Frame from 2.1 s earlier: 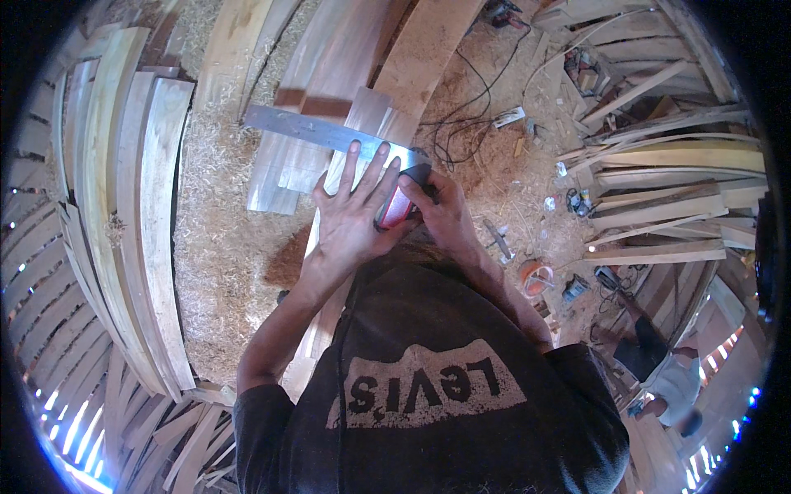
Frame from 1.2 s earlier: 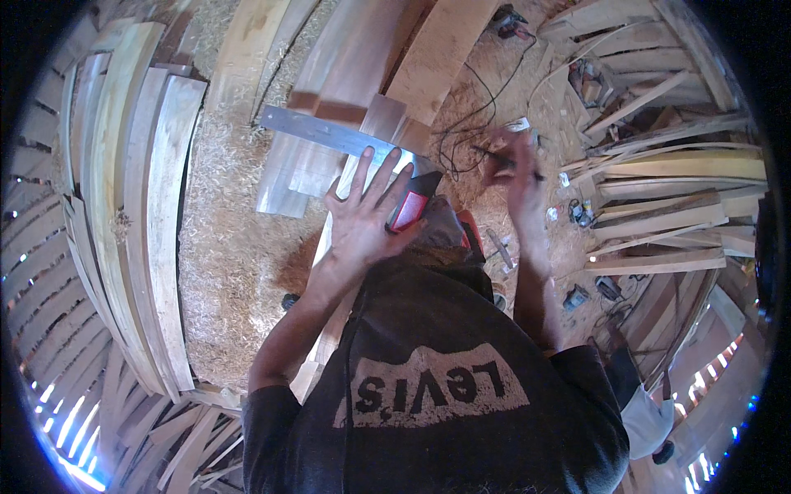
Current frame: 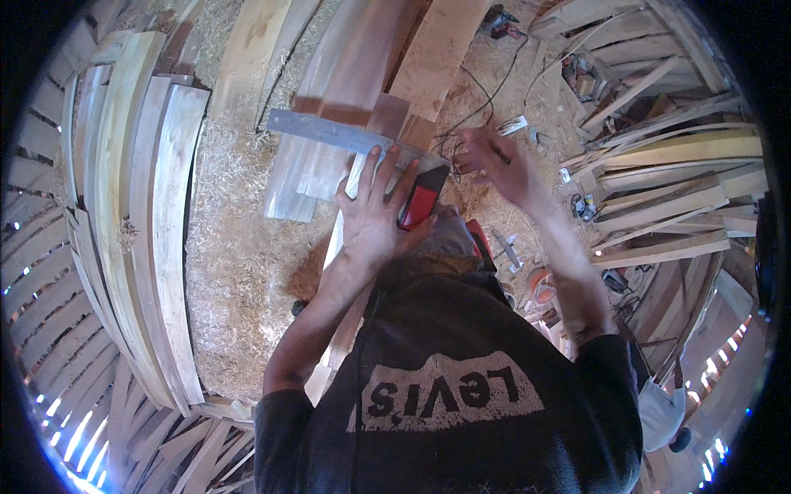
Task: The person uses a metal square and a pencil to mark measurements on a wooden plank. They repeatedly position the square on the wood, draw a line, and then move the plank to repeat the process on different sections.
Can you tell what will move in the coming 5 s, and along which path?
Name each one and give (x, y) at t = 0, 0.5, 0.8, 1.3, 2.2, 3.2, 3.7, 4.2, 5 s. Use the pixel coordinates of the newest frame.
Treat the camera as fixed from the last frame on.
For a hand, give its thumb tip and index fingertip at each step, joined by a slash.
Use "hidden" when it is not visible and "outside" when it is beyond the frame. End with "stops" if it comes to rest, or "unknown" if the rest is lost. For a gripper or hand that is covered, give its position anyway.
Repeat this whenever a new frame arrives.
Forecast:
metal try square with red and black handle: (377, 144) (366, 174) (369, 170) (368, 169) (362, 164) (363, 178) (367, 173) (367, 173) (361, 170)
black pencil: (497, 152) (445, 223) (446, 220) (445, 218) (427, 152) (447, 222) (446, 214) (445, 213) (420, 143)
left hand: (427, 221)/(415, 163) (408, 250)/(398, 195) (413, 243)/(399, 189) (413, 243)/(399, 190) (418, 241)/(401, 188) (411, 252)/(400, 198) (413, 245)/(398, 193) stops
right hand: (463, 147)/(462, 151) (413, 220)/(411, 216) (416, 212)/(414, 211) (414, 212)/(412, 208) (396, 157)/(394, 153) (416, 214)/(416, 210) (417, 208)/(416, 204) (426, 200)/(421, 198) (393, 153)/(400, 146)

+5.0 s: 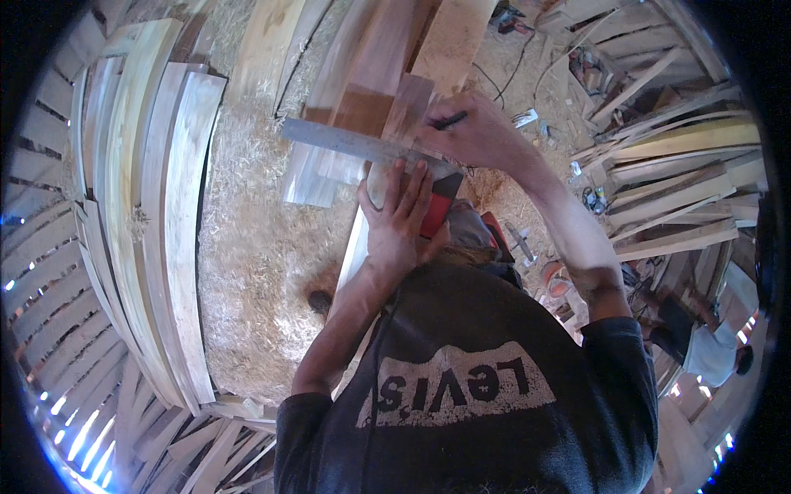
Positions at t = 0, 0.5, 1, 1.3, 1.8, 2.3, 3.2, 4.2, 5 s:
metal try square with red and black handle: (386, 151) (385, 152) (509, 14) (307, 54) (361, 310) (374, 288) (371, 293) stops
black pencil: (447, 121) (503, 168) (575, 98) hidden hidden hidden (305, 255) (314, 329) (259, 281)
left hand: (442, 226)/(425, 175) (446, 229)/(431, 174) (389, 290)/(349, 268) (351, 390)/(345, 393) (370, 276)/(315, 286) (343, 247)/(303, 276) (340, 246)/(303, 279) (336, 251)/(318, 263) (338, 245)/(322, 260)
right hand: (421, 130)/(427, 125) (473, 176)/(473, 172) (541, 101)/(536, 74) (401, 47)/(385, 30) (324, 263)/(316, 263) (328, 255)/(319, 254) (329, 258)/(325, 258) (323, 340)/(330, 324) (277, 290)/(280, 284)

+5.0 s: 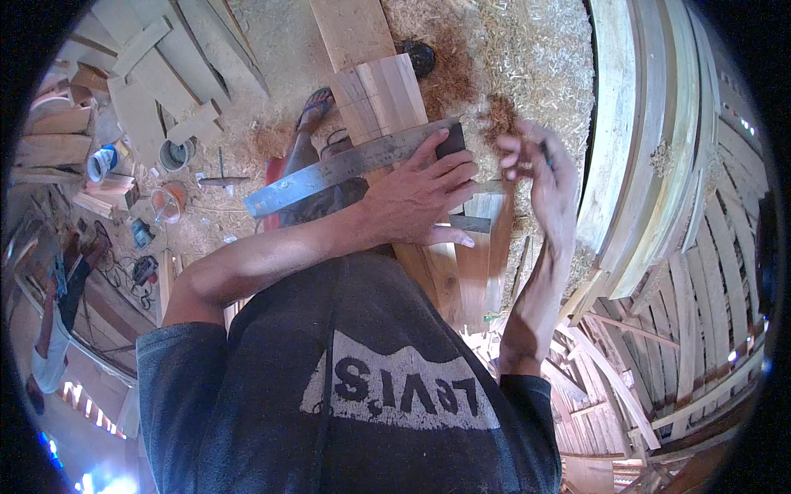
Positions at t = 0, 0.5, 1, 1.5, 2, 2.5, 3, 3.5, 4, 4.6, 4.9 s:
metal try square with red and black handle: (383, 151) (381, 150) (380, 150) (381, 149) (381, 145) (382, 146) (372, 125) (368, 120) stops
black pencil: (544, 153) (482, 197) (483, 194) (553, 158) (488, 96) (539, 144) (484, 175) (485, 170) (515, 165) (476, 57) (455, 59)
left hand: (466, 240)/(469, 188) (469, 240)/(474, 184) (469, 240)/(473, 184) (468, 237)/(470, 183) (475, 237)/(471, 178) (468, 238)/(473, 183) (469, 208)/(470, 160) (469, 205)/(468, 155) (467, 205)/(466, 159) (474, 207)/(465, 153) (474, 206)/(466, 155)
right hand: (519, 140)/(510, 128) (458, 190)/(462, 170) (459, 187)/(461, 169) (528, 158)/(523, 136) (452, 99)/(455, 98) (507, 136)/(500, 118) (457, 174)/(459, 148) (454, 165)/(455, 145) (495, 148)/(487, 133) (442, 56)/(447, 59) (434, 60)/(439, 57)

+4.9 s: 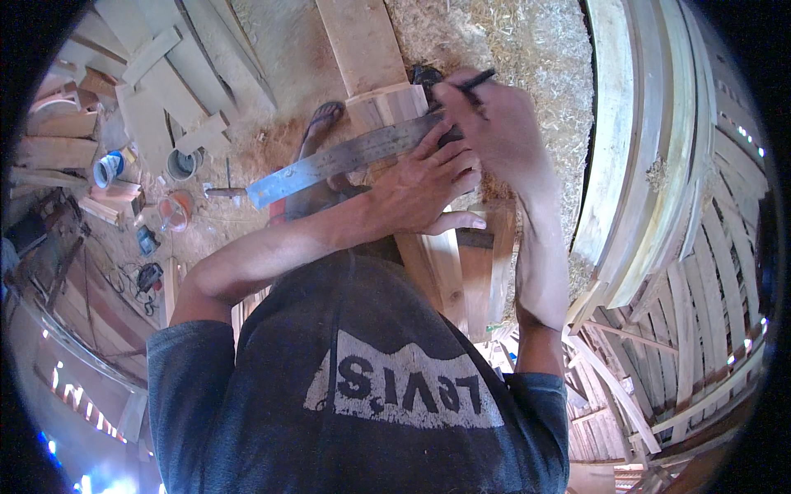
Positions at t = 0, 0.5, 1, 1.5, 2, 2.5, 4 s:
metal try square with red and black handle: (383, 142) (382, 142) (609, 316) (497, 413) (433, 342) hidden (374, 415)
black pencil: (462, 89) (482, 183) hidden hidden hidden hidden hidden
short wooden plank with pale edge: (441, 251) (441, 251) (426, 195) (432, 238) (432, 238) (438, 250) (547, 141)
short brown wooden plank: (413, 251) (413, 251) (413, 251) (413, 251) (413, 251) (413, 251) (429, 240)
left hand: (478, 226)/(471, 177) (465, 235)/(485, 188) (449, 261)/(465, 228) (435, 265)/(472, 226) (360, 83)/(329, 79) (451, 144)/(387, 120) (403, 217)/(463, 213)
right hand: (443, 91)/(447, 87) (471, 177)/(471, 156) (517, 345)/(544, 329) (460, 402)/(465, 403) (429, 323)/(428, 328) (468, 390)/(473, 406) (388, 404)/(385, 411)

